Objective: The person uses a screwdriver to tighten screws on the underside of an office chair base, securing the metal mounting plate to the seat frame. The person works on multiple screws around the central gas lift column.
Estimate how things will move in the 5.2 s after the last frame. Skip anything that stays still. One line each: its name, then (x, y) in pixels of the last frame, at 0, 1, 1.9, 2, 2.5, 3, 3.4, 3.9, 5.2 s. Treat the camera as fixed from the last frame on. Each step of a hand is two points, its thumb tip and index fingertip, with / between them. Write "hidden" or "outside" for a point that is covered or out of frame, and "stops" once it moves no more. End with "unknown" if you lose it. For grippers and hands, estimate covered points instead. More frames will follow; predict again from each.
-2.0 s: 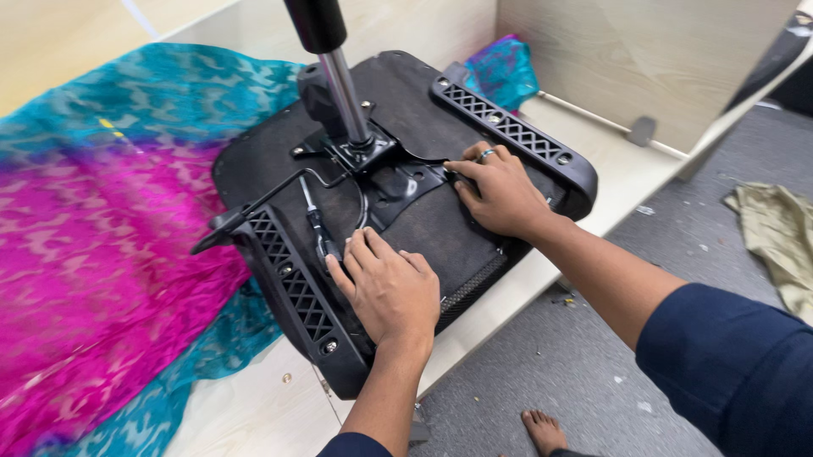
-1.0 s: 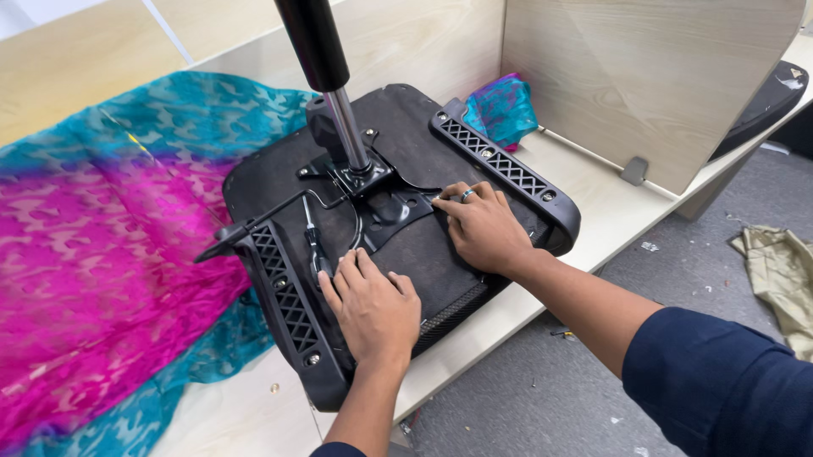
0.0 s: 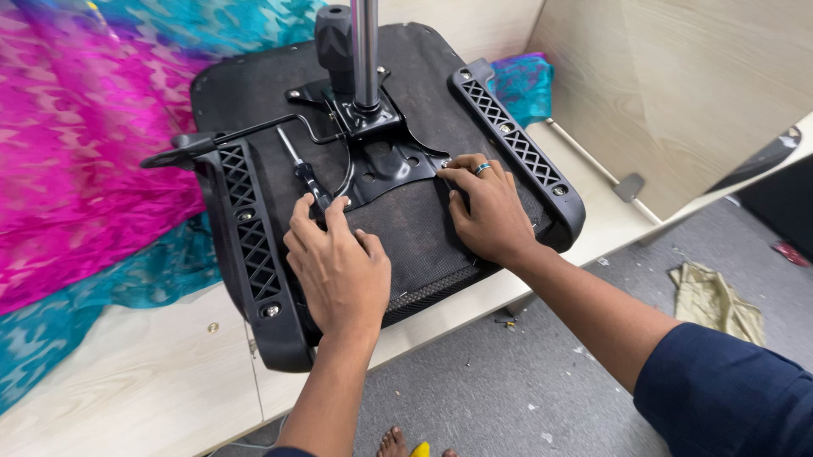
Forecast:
black-handled screwdriver: (310, 180) (348, 206) (399, 230) (401, 232) (415, 213) (441, 198) (450, 174) (414, 119) (339, 100)
left hand: (358, 231)/(337, 202) (418, 251)/(393, 208) (412, 249)/(399, 213) (417, 246)/(402, 203) (428, 236)/(413, 206) (382, 242)/(378, 240) (400, 243)/(393, 228) (354, 216)/(344, 208) (352, 220)/(342, 212)
right hand: (455, 195)/(440, 177) (442, 231)/(421, 209) (451, 211)/(446, 191) (448, 211)/(447, 203) (447, 219)/(436, 199) (487, 169)/(475, 182) (469, 147)/(486, 105) (404, 116)/(423, 32) (338, 120)/(351, 15)

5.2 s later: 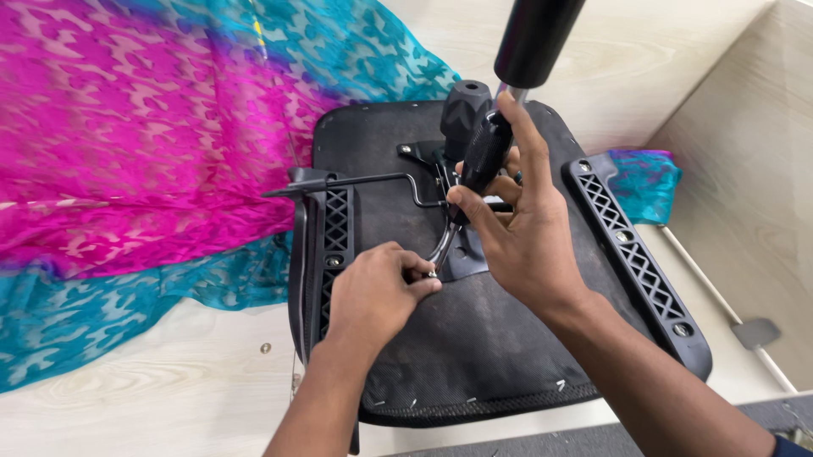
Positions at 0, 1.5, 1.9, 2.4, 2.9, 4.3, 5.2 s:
black-handled screwdriver: (473, 180) (453, 192) (466, 188) (465, 194) (467, 200) (449, 198) (463, 196)
small silver screw: (431, 274) (451, 267) (454, 269) (453, 271) (452, 270) hidden hidden
left hand: (437, 288)/(427, 275) (447, 275)/(433, 275) (440, 271)/(431, 276) (438, 276)/(436, 274) (446, 282)/(442, 267) (445, 283)/(434, 277) (448, 282)/(439, 274)
right hand: (460, 194)/(511, 100) (442, 215)/(447, 130) (457, 187)/(464, 119) (460, 179)/(456, 125) (476, 179)/(468, 132) (450, 175)/(443, 136) (456, 179)/(461, 142)

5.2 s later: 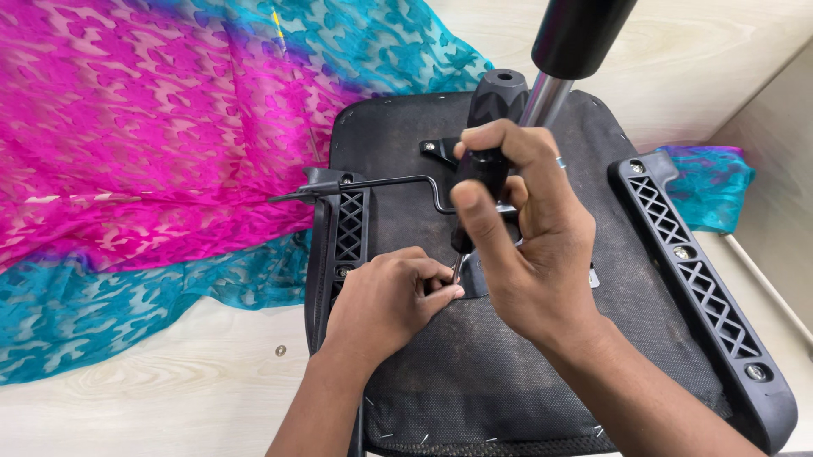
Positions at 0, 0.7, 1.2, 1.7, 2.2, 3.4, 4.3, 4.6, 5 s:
black-handled screwdriver: (470, 209) (453, 213) (451, 216) (466, 208) (476, 206) (474, 216) (482, 224) (490, 225) (479, 224)
right hand: (461, 190)/(467, 145) (445, 196)/(435, 133) (446, 192)/(432, 136) (449, 198)/(459, 148) (471, 175)/(463, 118) (459, 217)/(465, 152) (477, 206)/(467, 159) (510, 202)/(493, 152) (484, 208)/(467, 147)

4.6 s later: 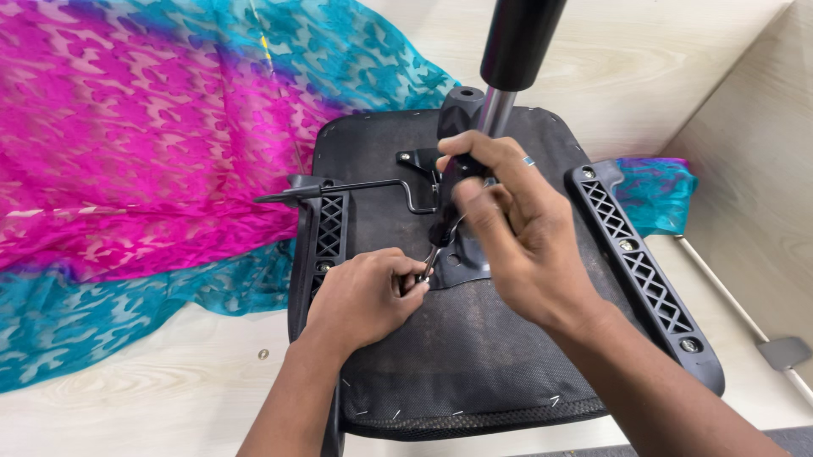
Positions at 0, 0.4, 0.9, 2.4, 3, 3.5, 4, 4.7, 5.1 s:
left hand: (424, 291)/(425, 277) (425, 289)/(424, 270) (427, 281)/(429, 278) (422, 285)/(424, 271) (423, 291)/(416, 282) stops
right hand: (463, 190)/(448, 149) (439, 193)/(423, 144) (445, 184)/(422, 156) (496, 165)/(461, 147) (460, 182)/(437, 137) (433, 202)/(423, 137) (455, 181)/(431, 151) (464, 177)/(444, 153) (456, 177)/(436, 140)

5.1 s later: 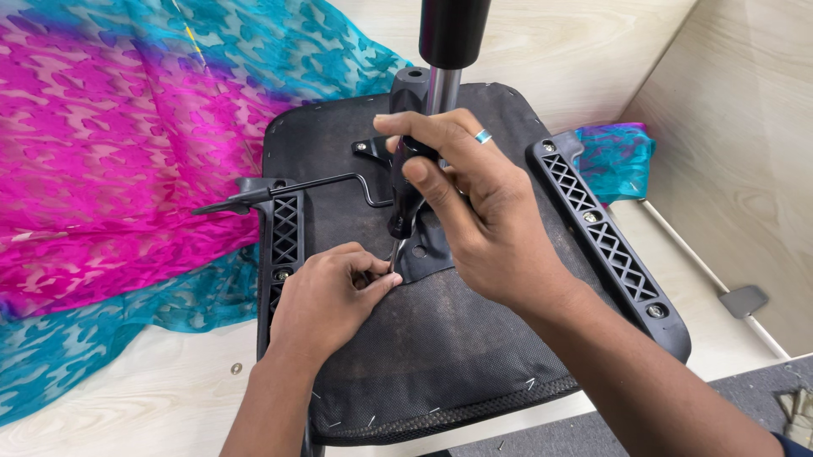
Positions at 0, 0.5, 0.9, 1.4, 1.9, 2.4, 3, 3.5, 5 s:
black-handled screwdriver: (406, 199) (400, 201) (397, 199) (392, 202) (383, 207) (379, 199) (386, 198) (387, 197) (382, 203)
left hand: (396, 285)/(384, 280) (397, 282)/(383, 282) (395, 285)/(386, 272) (399, 283)/(385, 282) (397, 286)/(390, 276) (398, 286)/(391, 273) (402, 279)/(395, 266) (400, 282)/(390, 273) (401, 286)/(390, 279)
right hand: (405, 165)/(380, 125) (407, 176)/(380, 140) (410, 171)/(381, 143) (395, 180)/(375, 142) (369, 174)/(352, 147) (376, 162)/(349, 129) (375, 173)/(357, 143) (355, 181)/(348, 122) (380, 183)/(360, 137)

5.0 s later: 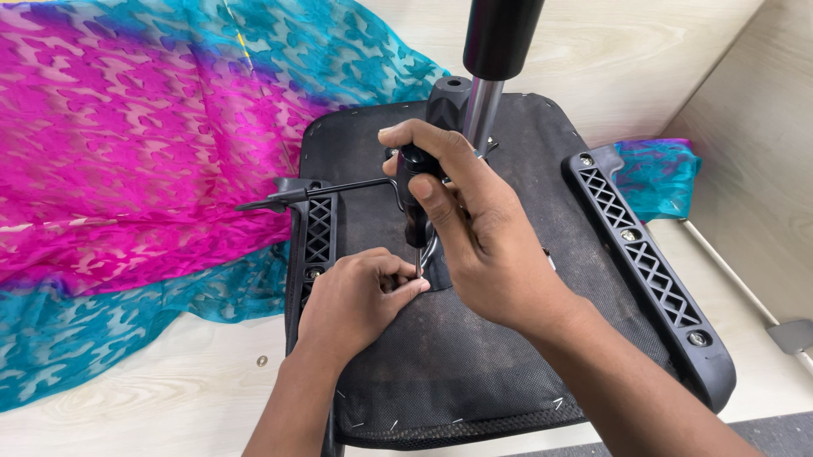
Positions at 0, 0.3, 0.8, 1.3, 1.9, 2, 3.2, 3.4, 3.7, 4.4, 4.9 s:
black-handled screwdriver: (415, 208) (424, 201) (419, 204) (428, 203) (429, 204) (428, 203) (428, 200) (429, 198) (421, 199) (416, 204) (411, 202)
right hand: (415, 189)/(397, 145) (408, 173)/(403, 133) (421, 169)/(399, 135) (438, 165)/(409, 142) (433, 170)/(411, 135) (439, 172)/(411, 141) (435, 154)/(421, 112) (439, 154)/(418, 127) (432, 153)/(408, 128) (404, 155)/(391, 132) (414, 161)/(387, 134)

